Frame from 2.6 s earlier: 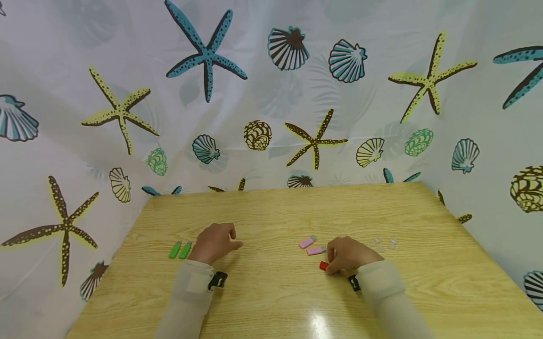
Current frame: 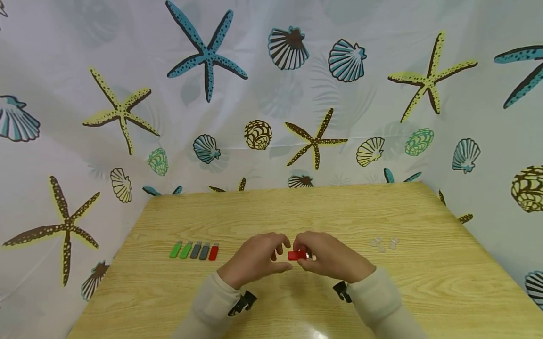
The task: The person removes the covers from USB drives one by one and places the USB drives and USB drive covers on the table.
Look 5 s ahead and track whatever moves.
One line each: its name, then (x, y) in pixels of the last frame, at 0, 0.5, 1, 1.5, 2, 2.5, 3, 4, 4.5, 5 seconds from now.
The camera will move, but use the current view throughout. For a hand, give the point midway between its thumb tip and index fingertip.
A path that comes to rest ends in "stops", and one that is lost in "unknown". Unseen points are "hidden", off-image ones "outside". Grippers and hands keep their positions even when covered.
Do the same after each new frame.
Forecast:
red USB drive: (298, 255) (293, 259) (292, 260) (288, 261) (286, 266) (284, 262) (284, 260) (284, 257) (274, 249) (262, 241)
clear USB cover: (309, 255) (305, 259) (303, 259) (299, 261) (297, 265) (296, 263) (297, 258) (302, 255) (316, 240) (324, 236)
left hand: (291, 253) (296, 253) (295, 253) (294, 260) (292, 266) (291, 263) (289, 261) (287, 257) (279, 251) (266, 242)
right hand: (298, 254) (294, 258) (298, 257) (296, 261) (294, 264) (293, 262) (293, 259) (299, 253) (311, 240) (319, 235)

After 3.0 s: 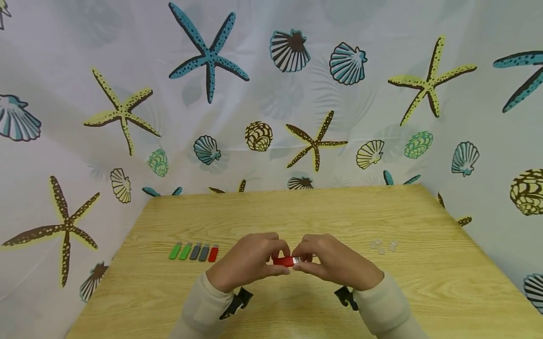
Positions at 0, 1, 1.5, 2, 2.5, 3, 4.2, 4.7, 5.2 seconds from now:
red USB drive: (285, 262) (285, 258) (275, 251) (262, 243) (252, 241) (244, 241) (233, 243) (231, 247) (229, 250)
clear USB cover: (298, 260) (303, 256) (317, 242) (324, 238) (337, 232) (347, 230) (351, 233) (357, 237) (360, 241)
left hand: (290, 263) (288, 259) (279, 253) (267, 244) (256, 243) (249, 242) (236, 245) (232, 248) (231, 250)
right hand: (293, 261) (300, 254) (311, 241) (319, 237) (332, 231) (343, 229) (347, 231) (352, 235) (356, 237)

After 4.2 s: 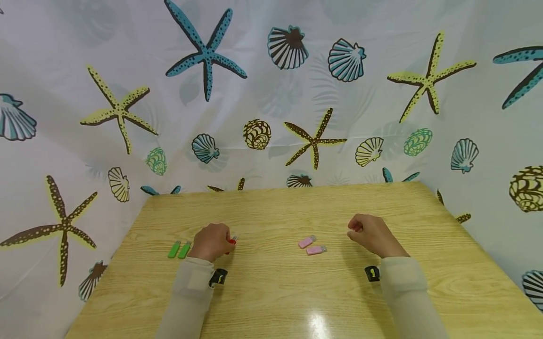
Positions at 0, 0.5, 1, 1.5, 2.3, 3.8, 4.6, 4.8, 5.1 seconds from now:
red USB drive: (232, 242) (230, 245) (228, 249) (226, 251) stops
clear USB cover: (350, 231) (356, 234) (359, 239) hidden hidden hidden hidden hidden hidden
left hand: (235, 244) (231, 247) (230, 248) (231, 248) (231, 247) (232, 244) (242, 236) (243, 236) (247, 237)
right hand: (346, 229) (351, 232) (355, 235) (357, 237) (357, 238) (332, 239) (324, 244) stops

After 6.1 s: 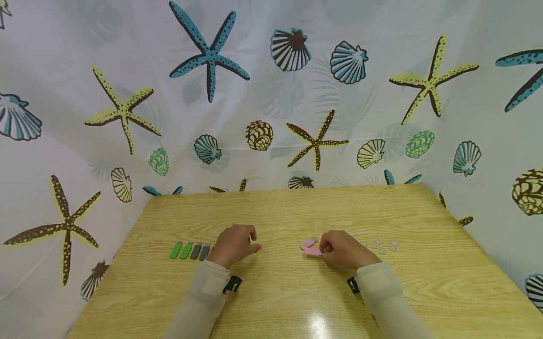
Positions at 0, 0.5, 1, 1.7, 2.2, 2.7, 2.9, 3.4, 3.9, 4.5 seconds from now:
pink USB drive: (313, 251) (307, 249) (300, 251) (291, 259) (291, 259) stops
clear USB cover: (320, 250) (317, 249) (310, 252) (302, 258) (301, 258) (300, 256) (300, 256) hidden hidden hidden
left hand: (261, 241) (273, 246) (285, 251) (293, 257) stops
right hand: (320, 249) (315, 247) (309, 250) (303, 255) (299, 256) (297, 257) stops

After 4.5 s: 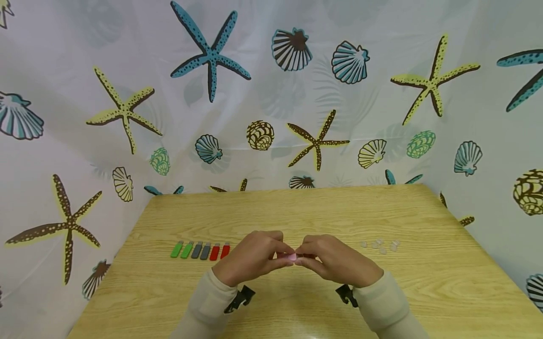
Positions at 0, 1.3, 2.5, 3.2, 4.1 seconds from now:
pink USB drive: (288, 257) (289, 255) (286, 253) (280, 248) (259, 236)
clear USB cover: hidden (302, 256) (302, 253) (306, 248) (321, 242)
left hand: (296, 256) (294, 254) (291, 252) (287, 247) (266, 234)
right hand: (294, 258) (296, 257) (302, 251) (306, 247) (317, 239)

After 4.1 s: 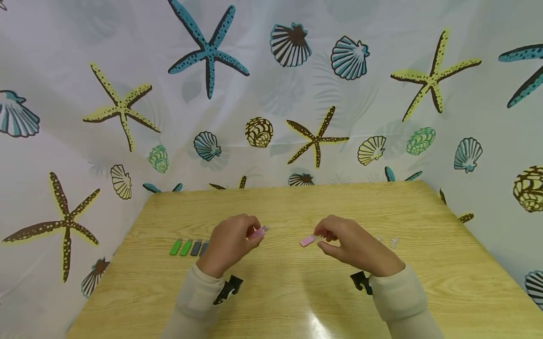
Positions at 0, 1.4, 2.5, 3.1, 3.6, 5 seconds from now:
pink USB drive: (258, 234) (246, 232) (244, 232) (242, 231) (240, 232) (238, 235)
clear USB cover: (320, 239) (337, 233) (350, 228) (356, 229) (361, 232) hidden
left hand: (265, 232) (251, 230) (248, 230) (247, 231) (246, 231) (240, 236)
right hand: (316, 237) (331, 232) (344, 227) (352, 227) (357, 229) (362, 239)

